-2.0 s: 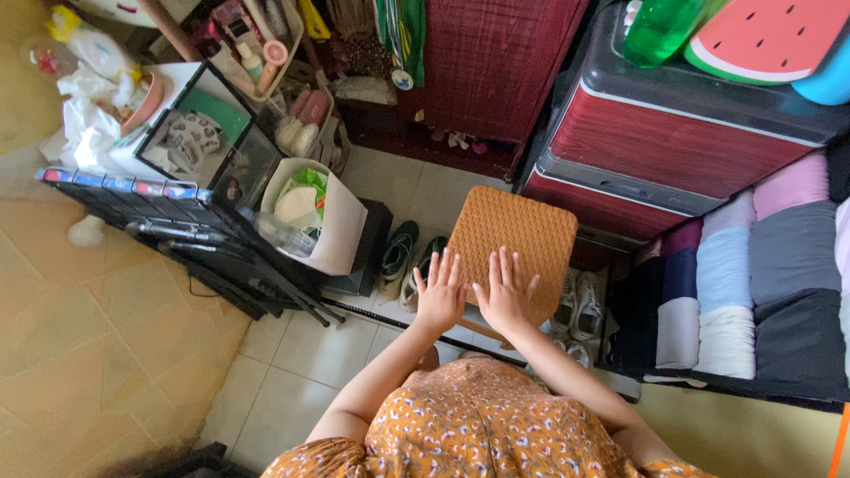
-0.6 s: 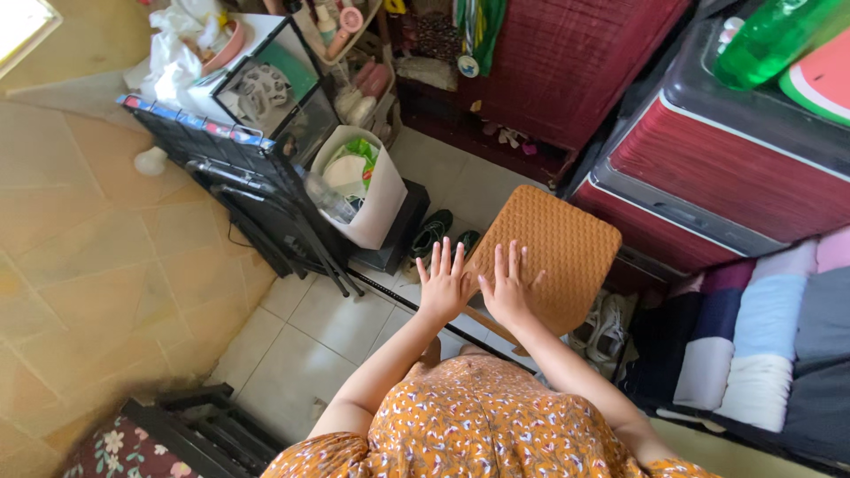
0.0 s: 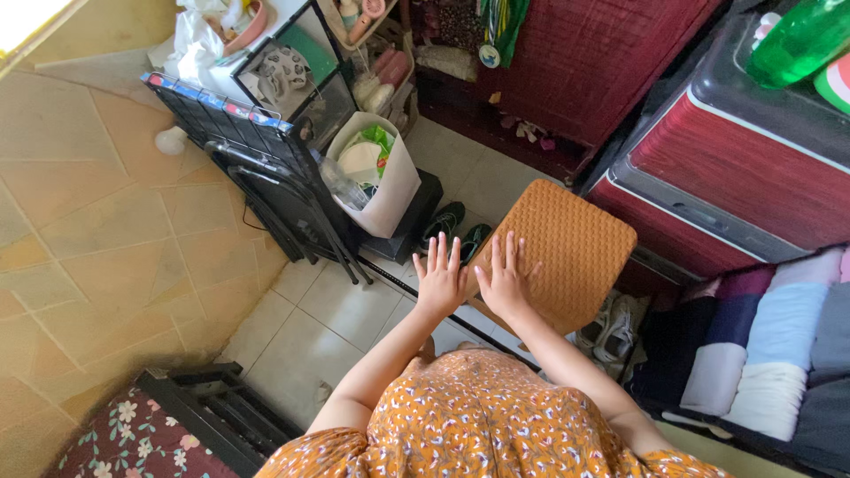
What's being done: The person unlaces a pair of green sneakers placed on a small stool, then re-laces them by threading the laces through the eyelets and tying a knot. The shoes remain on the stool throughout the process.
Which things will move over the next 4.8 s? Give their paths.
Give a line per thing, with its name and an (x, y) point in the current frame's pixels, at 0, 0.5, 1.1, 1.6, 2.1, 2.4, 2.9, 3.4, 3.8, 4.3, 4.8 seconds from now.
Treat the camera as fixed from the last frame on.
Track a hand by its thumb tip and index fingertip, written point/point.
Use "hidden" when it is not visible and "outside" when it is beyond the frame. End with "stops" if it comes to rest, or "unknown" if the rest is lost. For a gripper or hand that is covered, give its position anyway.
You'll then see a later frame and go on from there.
green patterned sneaker: (442, 224) (442, 224) (442, 224) (489, 256) (485, 261) (509, 237) (570, 215) (557, 225) (577, 220) (564, 204) (564, 204)
green patterned sneaker: (474, 240) (474, 240) (474, 240) (528, 273) (518, 283) (522, 263) (608, 231) (600, 250) (597, 256) (580, 254) (579, 247)
left hand: (465, 270)/(454, 239) (443, 264)/(428, 235) (453, 278)/(443, 248) (487, 307)/(474, 280) (480, 310)/(479, 297) (485, 290)/(484, 278) (538, 269)/(534, 258) (510, 275)/(511, 267) (550, 262)/(545, 253) (535, 246)/(533, 239) (541, 252)/(543, 243)
right hand: (476, 270)/(496, 237) (453, 271)/(473, 239) (456, 275)/(476, 248) (481, 304)/(511, 286) (496, 306)/(511, 300) (501, 304)/(516, 285) (568, 275)/(573, 263) (529, 303)/(536, 287) (558, 267)/(582, 255) (572, 270)/(588, 258) (554, 266)/(571, 257)

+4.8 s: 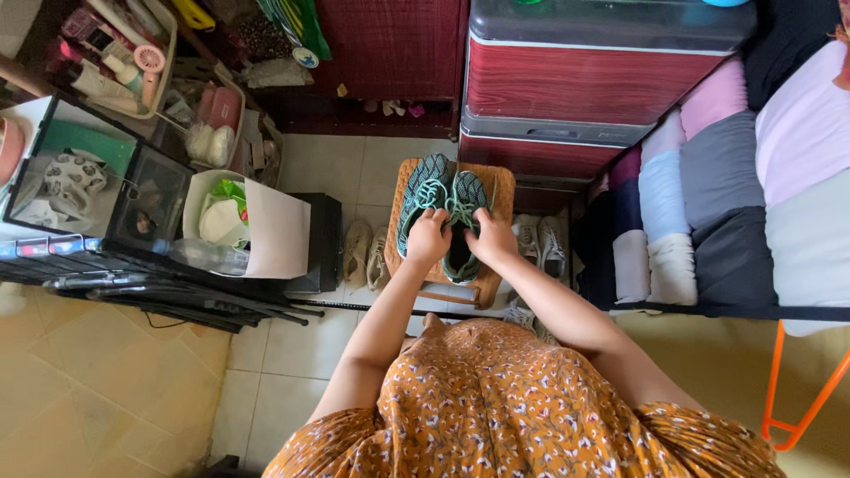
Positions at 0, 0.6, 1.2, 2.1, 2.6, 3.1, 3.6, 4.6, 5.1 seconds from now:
left hand: (449, 229)/(447, 219) (399, 187)/(394, 185) (447, 220)/(458, 215) (459, 226)/(465, 211) (425, 200)/(419, 189) (436, 229)/(432, 228) (437, 229)/(431, 228) (448, 228)/(446, 216) (414, 194)/(409, 192)
right hand: (468, 235)/(478, 218) (467, 237)/(483, 233) (468, 229)/(484, 218) (475, 229)/(482, 230) (467, 232)/(465, 216) (470, 218)/(473, 216) (487, 198)/(486, 199) (486, 209)/(489, 210) (481, 232)/(486, 233)

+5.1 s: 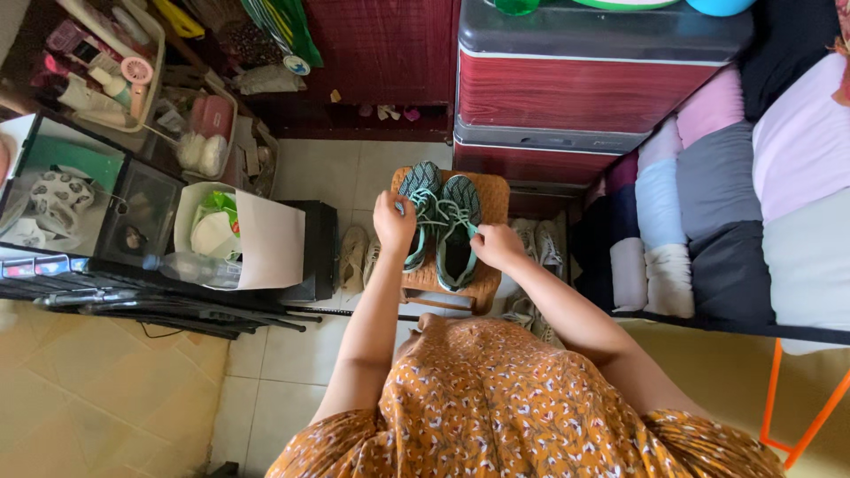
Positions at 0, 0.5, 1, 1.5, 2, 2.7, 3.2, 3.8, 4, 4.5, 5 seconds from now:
mint green shoelace: (449, 215) (459, 210) (447, 210) (448, 210) (448, 212) (442, 212) (484, 211) (463, 216) (485, 218) (454, 204) (463, 209)
left hand: (406, 199)/(401, 197) (445, 219)/(451, 216) (417, 201)/(417, 176) (416, 180)/(418, 182) (445, 233)/(436, 222) (430, 222)/(426, 224) (436, 223)/(431, 224) (437, 224)/(432, 223) (440, 219)/(441, 211) (436, 195)/(434, 196) (448, 204)/(450, 199)
right hand: (475, 237)/(480, 238) (466, 237)/(473, 238) (464, 233)/(470, 234) (467, 231)/(473, 233) (456, 226)/(451, 211) (440, 227)/(440, 216) (524, 197)/(522, 194) (484, 172)/(481, 176) (506, 165)/(526, 158) (479, 225)/(485, 232) (473, 223)/(478, 228)

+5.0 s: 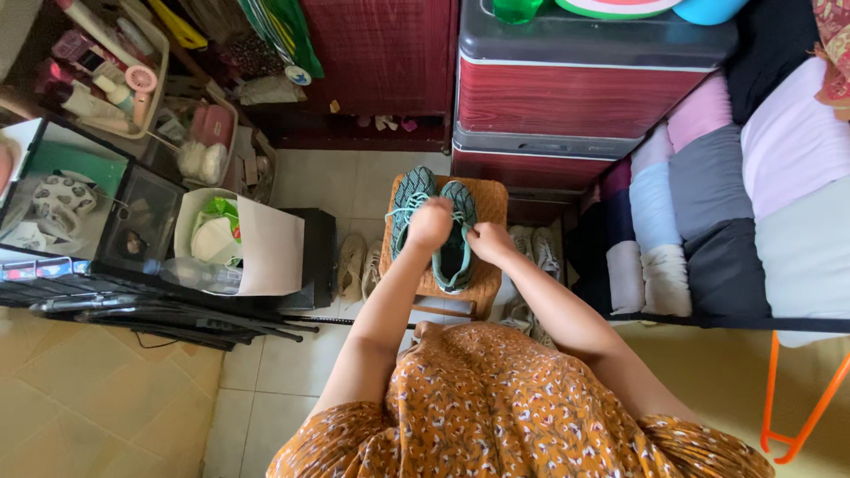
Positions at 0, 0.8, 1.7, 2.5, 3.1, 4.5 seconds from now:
mint green shoelace: (458, 216) (438, 207) (463, 214) (456, 213) (457, 207) (437, 203)
left hand: (444, 212)/(446, 208) (401, 197)/(407, 189) (432, 227)/(427, 231) (434, 228)/(429, 230) (446, 217)/(449, 210) (401, 167)/(409, 163)
right hand: (468, 230)/(474, 235) (468, 228)/(474, 241) (488, 188)/(491, 201) (471, 209)/(466, 209) (455, 232)/(474, 211) (469, 231)/(476, 223)

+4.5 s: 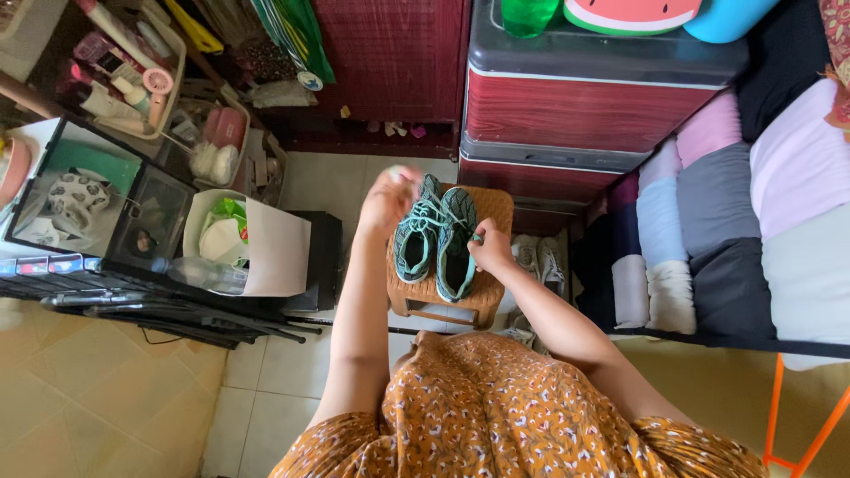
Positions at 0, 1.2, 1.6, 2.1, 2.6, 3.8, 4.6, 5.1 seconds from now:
mint green shoelace: (441, 212) (480, 215) (539, 203) (615, 185) (459, 221) (527, 202) (469, 190) (467, 183)
left hand: (405, 176)/(413, 172) (435, 230)/(432, 233) (437, 229)/(435, 231) (432, 231)/(434, 230) (436, 227)/(433, 227) (520, 219)/(526, 214) (398, 173)/(382, 163) (422, 161)/(421, 159)
right hand: (472, 241)/(479, 233) (518, 198)/(516, 209) (630, 176)/(645, 169) (811, 144)/(783, 146) (476, 235)/(474, 216) (558, 155)/(556, 147) (520, 197)/(531, 176) (515, 179)/(515, 180)

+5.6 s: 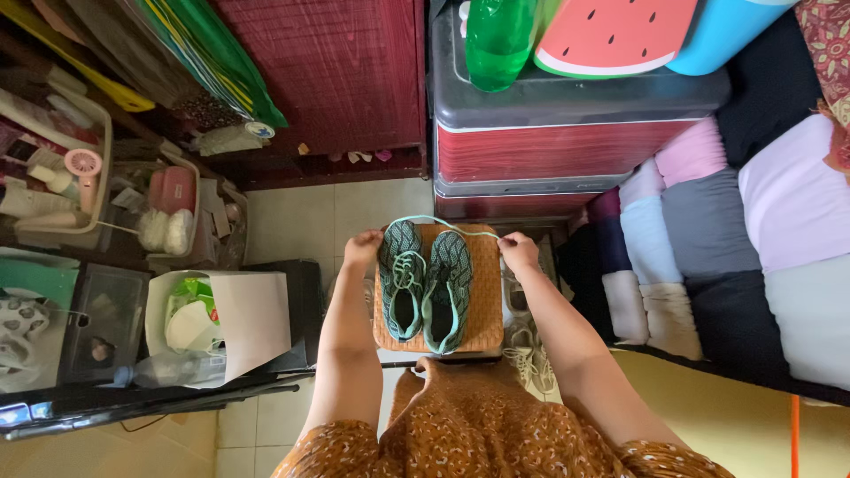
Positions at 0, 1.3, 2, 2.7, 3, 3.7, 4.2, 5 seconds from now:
green patterned sneaker: (402, 279) (402, 279) (402, 279) (402, 279) (413, 297) (427, 334) (429, 342) (431, 378)
green patterned sneaker: (446, 291) (446, 291) (476, 279) (480, 230) (485, 235) (482, 251) stops
mint green shoelace: (442, 222) (497, 266) (502, 268) stops
mint green shoelace: (405, 270) (405, 270) (405, 270) (405, 270) (405, 270) (405, 270) (439, 313) (471, 313)
left hand: (383, 231)/(382, 232) (370, 294)/(355, 280) (482, 312)/(463, 295) (490, 318)/(473, 276) (464, 319)/(459, 301) (409, 363)/(404, 340) (426, 350)/(412, 342) (384, 348)/(364, 370)
right hand: (496, 237)/(501, 237) (505, 276)/(512, 259) (521, 304)/(523, 298) (463, 235)/(463, 228) (464, 273)/(435, 264) (452, 335)/(453, 321) (461, 320)/(467, 318) (515, 318)/(514, 320)

